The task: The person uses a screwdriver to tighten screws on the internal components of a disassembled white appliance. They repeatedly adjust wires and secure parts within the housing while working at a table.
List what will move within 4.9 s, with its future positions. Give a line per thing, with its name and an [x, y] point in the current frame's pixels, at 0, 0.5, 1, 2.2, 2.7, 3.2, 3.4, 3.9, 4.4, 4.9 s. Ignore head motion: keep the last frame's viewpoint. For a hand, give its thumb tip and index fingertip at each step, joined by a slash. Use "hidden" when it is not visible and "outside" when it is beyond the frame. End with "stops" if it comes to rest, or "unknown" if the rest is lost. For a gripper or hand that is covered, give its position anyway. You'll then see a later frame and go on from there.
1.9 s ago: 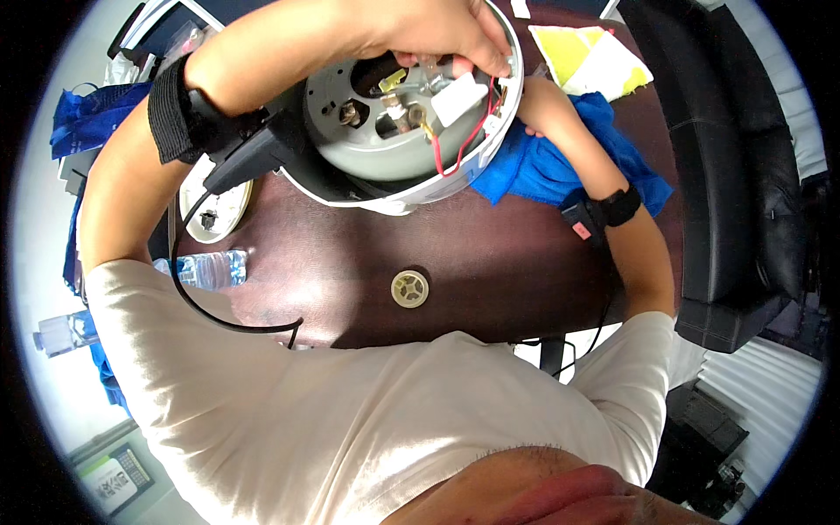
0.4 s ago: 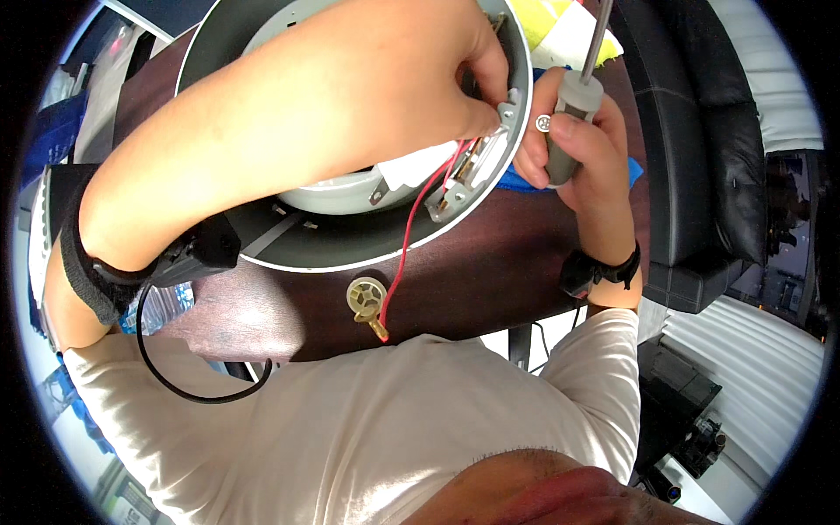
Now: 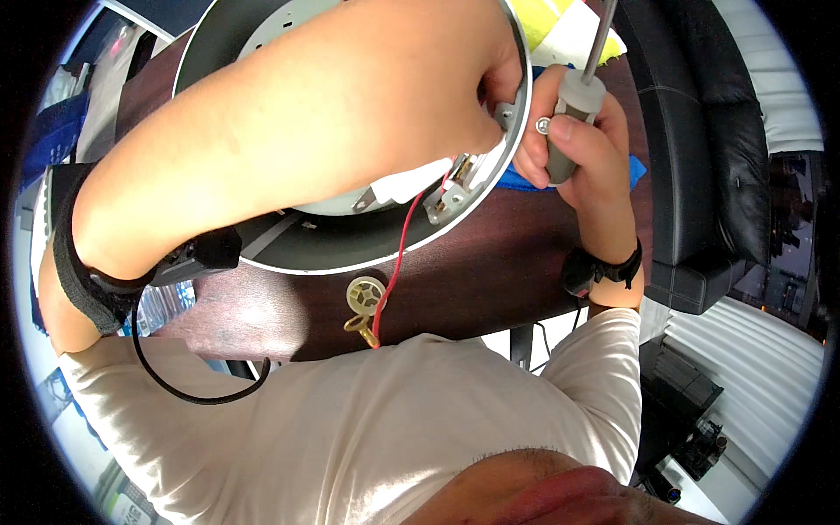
white rice cooker housing: [352, 121] [347, 129] [343, 134] [339, 130] [341, 98] [353, 121] [370, 133] [385, 152] stops
gray-handled screwdriver: [579, 97] [580, 109] [581, 113] [577, 114] [571, 104] [578, 94] [571, 120] [534, 142] [572, 155] [573, 161]
small silver screw: [542, 126] [539, 140] [537, 143] [537, 143] [531, 129] [545, 107] hidden hidden hidden hidden
left hand: [470, 136]/[474, 120] [486, 144]/[494, 117] [459, 124]/[465, 105] [469, 143]/[485, 116] [454, 117]/[477, 99] [471, 154]/[486, 125] [488, 175]/[503, 147] [494, 190]/[515, 167] [498, 185]/[511, 159] [505, 166]/[509, 153]
right hand: [542, 126]/[526, 128] [531, 147]/[520, 133] [533, 149]/[515, 132] [532, 144]/[512, 133] [529, 130]/[507, 125] [544, 112]/[527, 114] [545, 127]/[541, 139] [526, 153]/[540, 143] [553, 161]/[552, 159] [525, 183]/[527, 167]

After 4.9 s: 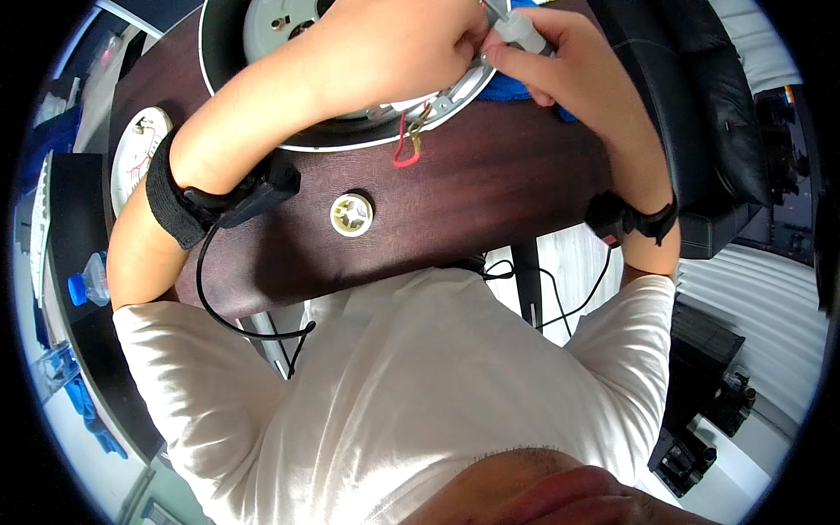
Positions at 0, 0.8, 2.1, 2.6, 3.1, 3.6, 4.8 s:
white rice cooker housing: [352, 46] [356, 55] [355, 58] [351, 48] [340, 63] [331, 74] [352, 35]
gray-handled screwdriver: [516, 29] hidden hidden [535, 13] [661, 83] [596, 65] [627, 67]
small silver screw: hidden hidden hidden hidden hidden [442, 100] outside
left hand: [456, 42]/[461, 40] [460, 43]/[454, 53] [465, 49]/[459, 55] [433, 52]/[450, 50] [430, 20]/[433, 45] [413, 18]/[422, 44] [394, 30]/[410, 18]
right hand: [476, 50]/[480, 48] [495, 44]/[505, 50] [491, 41]/[499, 45] [498, 40]/[497, 18] [677, 106]/[645, 55] [631, 82]/[588, 40] [624, 89]/[610, 57]

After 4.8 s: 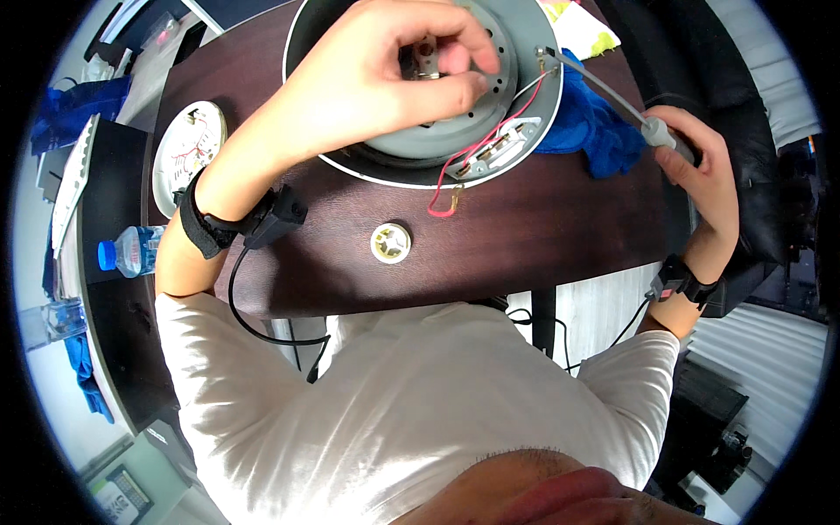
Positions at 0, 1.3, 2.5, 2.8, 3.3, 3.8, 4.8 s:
white rice cooker housing: [423, 81] [450, 77] [441, 88] [446, 91] [450, 89] [458, 105] [468, 107]
gray-handled screwdriver: [658, 133] [637, 124] [553, 108] [558, 108] [557, 107] [561, 106] hidden
left hand: [461, 84]/[474, 73] [532, 77]/[527, 76] [531, 132]/[541, 134] [529, 132]/[539, 133] [540, 110]/[547, 121] [553, 114]/[536, 127] [546, 111]/[519, 116]
right hand: [652, 153]/[643, 122] [631, 140]/[617, 105] [533, 114]/[522, 123] [537, 116]/[525, 123] [536, 114]/[524, 124] [546, 117]/[528, 122] unknown

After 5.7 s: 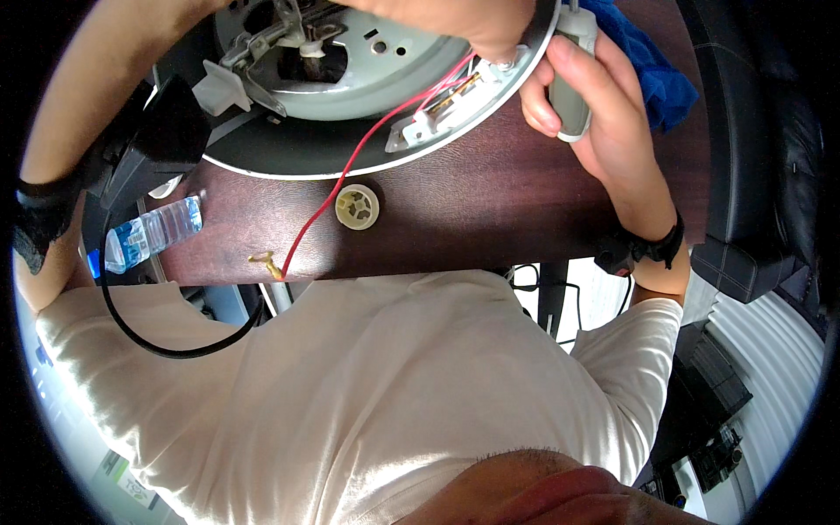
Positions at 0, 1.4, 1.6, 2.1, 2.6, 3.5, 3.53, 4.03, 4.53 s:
white rice cooker housing: [357, 55] [363, 57] [362, 57] [351, 54] [310, 75] stops
gray-handled screwdriver: [576, 28] [568, 36] [569, 36] [571, 37] [753, 146] [659, 55] [656, 55] [795, 133] hidden
small silver screw: hidden hidden hidden hidden hidden [462, 79] [462, 79] [498, 51] hidden
left hand: [510, 30]/[467, 41] [541, 46]/[515, 68] [540, 46]/[519, 69] [508, 41]/[475, 49] [453, 65]/[422, 60] [374, 52]/[368, 32] [372, 54]/[365, 32] [344, 37]/[348, 18] outside
right hand: [557, 39]/[537, 70] [525, 78]/[518, 64] [531, 73]/[509, 60] [555, 67]/[529, 63] [759, 186]/[750, 124] [719, 123]/[668, 25] [719, 121]/[667, 23] unknown

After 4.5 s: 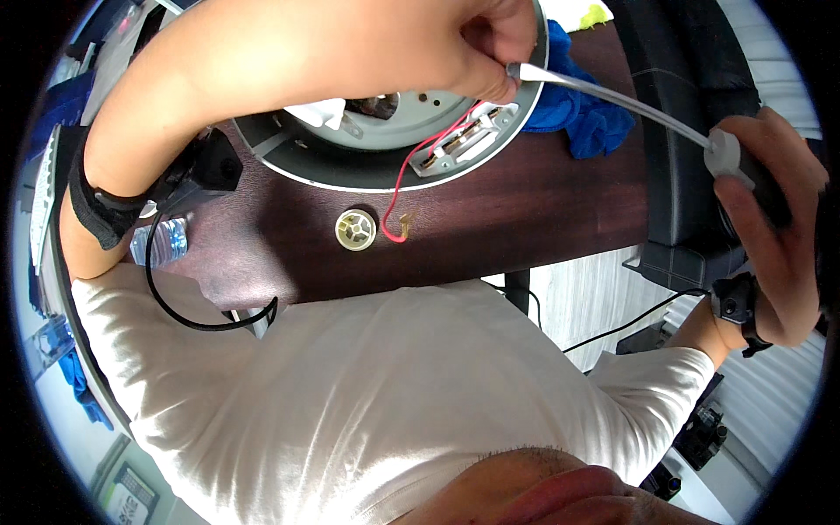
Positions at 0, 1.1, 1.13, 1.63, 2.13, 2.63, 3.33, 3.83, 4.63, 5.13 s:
white rice cooker housing: [383, 76] [353, 63] [351, 63] [344, 68] [346, 78] [362, 81] [350, 100] [306, 68] [286, 49] [319, 1]
gray-handled screwdriver: [724, 154] [516, 132] [513, 132] [502, 120] [522, 116] [522, 106] [507, 103] [462, 17] outside outside
small silver screw: hidden hidden hidden hidden hidden hidden hidden hidden [298, 104] [336, 40]
left hand: [528, 81]/[507, 74] [484, 107]/[476, 112] [483, 106]/[474, 112] [490, 81]/[466, 103] [524, 59]/[497, 81] [561, 90]/[525, 122] [490, 93]/[481, 116] [270, 25]/[308, 28] [310, 97]/[305, 89] [343, 41]/[335, 39]
right hand: [727, 179]/[732, 132] [481, 131]/[463, 138] [477, 132]/[461, 137] [469, 123]/[458, 128] [469, 130]/[482, 88] [468, 121]/[501, 39] [461, 132]/[483, 21] [435, 28]/outside outside outside

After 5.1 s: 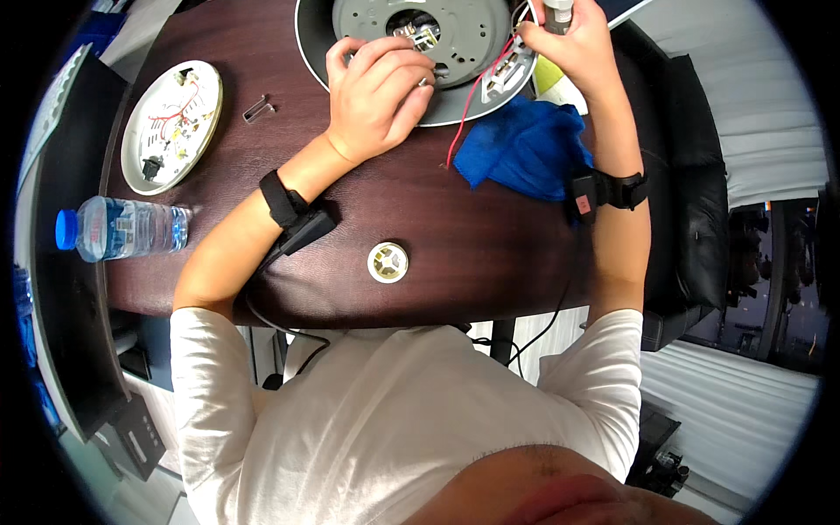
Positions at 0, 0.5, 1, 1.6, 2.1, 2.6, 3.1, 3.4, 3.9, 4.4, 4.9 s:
white rice cooker housing: [417, 39] [426, 69] [443, 47] [447, 42] [443, 43] [453, 42] [447, 43] [454, 41] [447, 38] [451, 43] [465, 41]
gray-handled screwdriver: [558, 10] [569, 48] [547, 109] [532, 112] [527, 103] [541, 128] [532, 127] [535, 120] [533, 113] [541, 129] [564, 152]
small silver screw: [423, 81] [508, 86] [512, 99] [517, 101] [515, 97] [520, 100] hidden hidden hidden hidden hidden
left hand: [429, 85]/[423, 80] [511, 97]/[502, 92] [513, 108]/[516, 103] [516, 107]/[517, 103] [514, 105]/[515, 102] [521, 110]/[511, 103] [511, 118]/[503, 107] [518, 98]/[512, 84] [525, 84]/[514, 78] [523, 108]/[524, 96] [525, 102]/[523, 95]
right hand: [522, 28]/outside [516, 67]/[545, 22] [519, 94]/[528, 78] [512, 100]/[525, 87] [502, 93]/[518, 81] [511, 113]/[519, 105] [513, 111]/[507, 107] [516, 101]/[511, 100] [517, 94]/[513, 95] [528, 106]/[517, 101] [535, 144]/[535, 144]

